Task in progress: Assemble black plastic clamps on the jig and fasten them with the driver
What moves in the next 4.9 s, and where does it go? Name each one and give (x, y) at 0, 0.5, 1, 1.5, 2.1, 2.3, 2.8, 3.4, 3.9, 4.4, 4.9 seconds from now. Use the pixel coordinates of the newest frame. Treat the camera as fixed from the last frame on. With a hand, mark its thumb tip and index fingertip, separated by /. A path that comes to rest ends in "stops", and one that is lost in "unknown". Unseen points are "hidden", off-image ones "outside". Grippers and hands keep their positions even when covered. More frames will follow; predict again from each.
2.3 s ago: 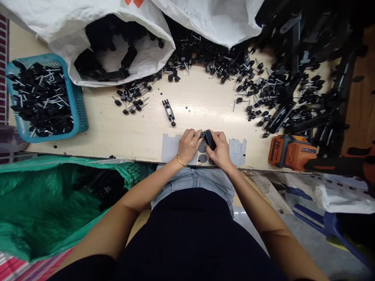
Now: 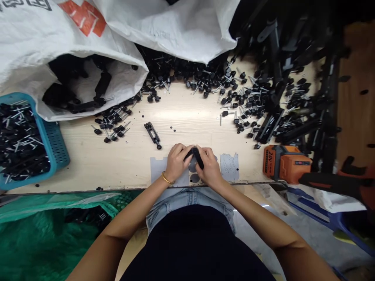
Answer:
black plastic channel bar: (198, 158) (191, 158) (183, 149) (173, 146) (189, 162) (189, 167) (191, 176) (194, 181) (196, 176) (195, 154) (188, 156)
short black ball-end link: (188, 155) (172, 152) (169, 180) (173, 179) (196, 201) (195, 207) (197, 218) (193, 216) (191, 215) (181, 191) (172, 171)
long black forked arm: hidden (275, 53) (221, 151) (214, 152) (211, 160) (208, 164) (206, 164) (207, 172) (208, 165) (214, 166) (212, 168)
left hand: (192, 152)/(195, 146) (180, 157)/(183, 144) (178, 152)/(178, 148) (170, 151)/(171, 147) (196, 168)/(193, 159) (193, 172)/(191, 160) (192, 184)/(190, 170) (191, 189)/(194, 173) (190, 183)/(196, 169) (194, 153)/(200, 152) (125, 134)/(125, 125)
right hand: (198, 164)/(194, 146) (270, 76)/(277, 68) (245, 140)/(244, 139) (212, 136)/(223, 137) (209, 141)/(206, 152) (209, 145)/(203, 155) (203, 155)/(201, 164) (213, 155)/(205, 168) (211, 149)/(205, 160) (224, 139)/(225, 141) (225, 121)/(228, 123)

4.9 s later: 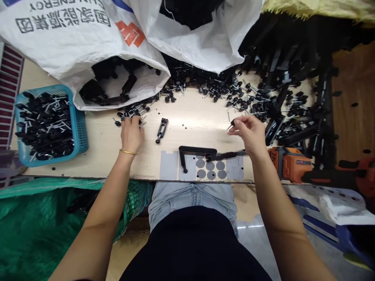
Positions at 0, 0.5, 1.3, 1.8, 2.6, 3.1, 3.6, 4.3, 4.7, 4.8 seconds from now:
black plastic channel bar: (198, 150) (198, 150) (198, 150) (199, 150) (196, 147) (199, 145) (193, 143) (202, 149) stops
short black ball-end link: (183, 162) (183, 162) (183, 162) (182, 163) (180, 158) (182, 151) (179, 150) (185, 157) (189, 162) (193, 165)
long black forked arm: (226, 155) (226, 155) (226, 155) (228, 155) (230, 156) (226, 156) (225, 157) (230, 155) (233, 152) (235, 153)
black knob screw: (231, 124) (222, 147) (218, 151) hidden hidden hidden hidden hidden hidden hidden
black knob screw: (141, 123) (160, 140) (177, 148) hidden hidden hidden hidden hidden hidden hidden
left hand: (142, 127)/(143, 120) (164, 141)/(167, 138) (177, 148)/(181, 147) (182, 150)/(185, 148) (180, 148)/(183, 142) (185, 156)/(176, 138) (181, 158)/(177, 138) (201, 166)/(200, 138) (197, 171)/(198, 138) (201, 169)/(196, 138)
right hand: (234, 119)/(236, 122) (224, 146)/(225, 145) (217, 152)/(217, 152) (213, 163)/(213, 150) (213, 157)/(209, 146) (191, 151)/(182, 136) (192, 148)/(179, 136) (212, 158)/(211, 142) (214, 155)/(210, 140) (215, 153)/(212, 139)

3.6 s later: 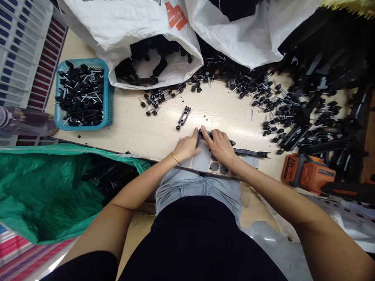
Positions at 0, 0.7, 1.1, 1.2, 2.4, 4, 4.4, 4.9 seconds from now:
black plastic channel bar: (212, 137) (221, 143) (221, 140) (221, 141) (222, 157) (199, 165) (194, 196) (221, 182)
short black ball-end link: (198, 140) (202, 148) (205, 153) (208, 157) (210, 167) hidden hidden hidden
long black forked arm: (246, 153) (251, 152) (254, 149) (254, 151) (240, 166) (231, 163) (218, 192) (243, 175)
left hand: (198, 148)/(197, 128) (218, 158)/(222, 132) (212, 164)/(219, 132) (216, 163)/(217, 131) (220, 180)/(232, 155) (205, 173)/(214, 158) (209, 219)/(213, 189) (235, 194)/(238, 161)
right hand: (211, 140)/(201, 127) (229, 154)/(231, 138) (231, 152)/(230, 137) (232, 150)/(232, 136) (232, 166)/(230, 151) (245, 168)/(248, 164) (217, 215)/(228, 213) unknown

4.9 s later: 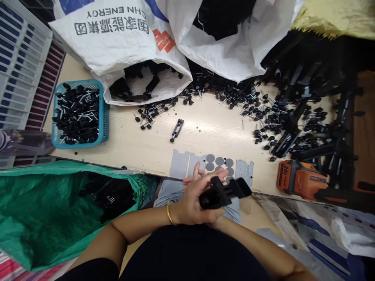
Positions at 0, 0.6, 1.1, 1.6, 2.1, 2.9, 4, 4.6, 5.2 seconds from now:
black plastic channel bar: (211, 197) (216, 136) (207, 131) stops
long black forked arm: (231, 190) (217, 130) (209, 124) stops
short black ball-end link: (177, 130) (177, 130) (177, 130) (182, 126) (181, 127) (190, 148) (187, 158) (203, 156) (203, 154)
black plastic channel bar: hidden hidden hidden hidden (237, 64) (226, 164) (219, 157) (216, 157) (215, 157)
left hand: (224, 210)/(224, 177) (226, 140)/(231, 126) (184, 130)/(179, 119) (184, 127)/(182, 118) (182, 129)/(182, 120) (194, 152)/(192, 142) (185, 162)/(191, 156) (208, 156)/(208, 151) (208, 155)/(209, 152)

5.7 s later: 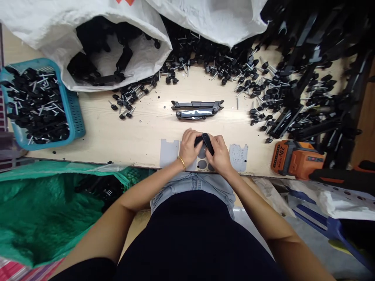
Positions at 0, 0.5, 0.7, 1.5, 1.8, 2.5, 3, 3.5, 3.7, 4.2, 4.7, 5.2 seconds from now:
short black ball-end link: (198, 140) (199, 140) (189, 140) (186, 162) (188, 163) (202, 189) (201, 196) (196, 190) (193, 182) (183, 162) (179, 155) (179, 154)
black plastic channel bar: (208, 144) (208, 143) (204, 147) (196, 136) (194, 135) (203, 155) (203, 163) (206, 159) (194, 146) (193, 140) (191, 143) (190, 142)
long black forked arm: hidden hidden hidden (238, 147) (224, 139) (233, 136) (230, 140) (236, 146) (228, 149) (226, 147) (217, 148) (221, 147)
black knob screw: hidden hidden hidden hidden hidden hidden hidden hidden hidden (258, 100) (222, 143) (211, 139)
black knob screw: hidden hidden hidden hidden hidden hidden hidden hidden hidden hidden (147, 91) (165, 137)
left hand: (202, 137)/(201, 135) (202, 140)/(204, 134) (191, 141)/(194, 128) (194, 141)/(194, 135) (193, 141)/(192, 137) (208, 163)/(208, 158) (203, 169)/(203, 163) (200, 165)/(203, 159) (196, 147)/(201, 144) (200, 144)/(208, 138) (149, 93)/(150, 91) (168, 139)/(165, 136)
right hand: (207, 149)/(203, 132) (206, 149)/(203, 134) (237, 112)/(236, 105) (256, 142)/(255, 137) (229, 135)/(232, 147) (219, 139)/(217, 145) (212, 145)/(211, 153) (220, 144)/(218, 154) (213, 154)/(215, 163) (255, 100)/(256, 96) (224, 145)/(220, 140) (211, 142)/(208, 141)

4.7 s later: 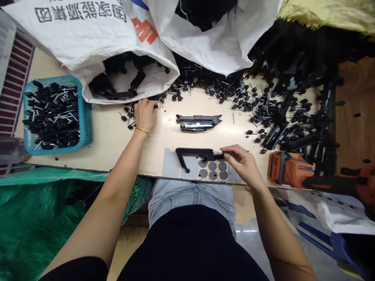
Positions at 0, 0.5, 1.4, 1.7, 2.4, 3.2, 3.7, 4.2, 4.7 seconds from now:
black plastic channel bar: (194, 151) (193, 151) (194, 150) (195, 151) (195, 150) (192, 168) (199, 223) (214, 183) (195, 110)
long black forked arm: (218, 157) (221, 156) (227, 154) (228, 155) (229, 157) (205, 180) (214, 221) (226, 178) (198, 104)
black knob screw: (223, 152) (212, 149) hidden hidden hidden hidden hidden hidden hidden
black knob screw: (155, 106) (171, 146) (174, 150) (175, 150) hidden hidden hidden hidden hidden
left hand: (157, 108)/(158, 106) (174, 147)/(170, 145) (177, 153)/(178, 149) (178, 152)/(178, 149) (194, 170)/(207, 149) (191, 172)/(203, 163) (217, 254)/(212, 202) (223, 188)/(224, 169) (213, 136)/(219, 107)
right hand: (224, 154)/(220, 150) (212, 152)/(209, 151) (210, 160)/(210, 146) (212, 157)/(211, 147) (207, 159)/(206, 147) (211, 184)/(211, 177) (215, 256)/(221, 232) (208, 153)/(206, 139) (215, 112)/(210, 110)

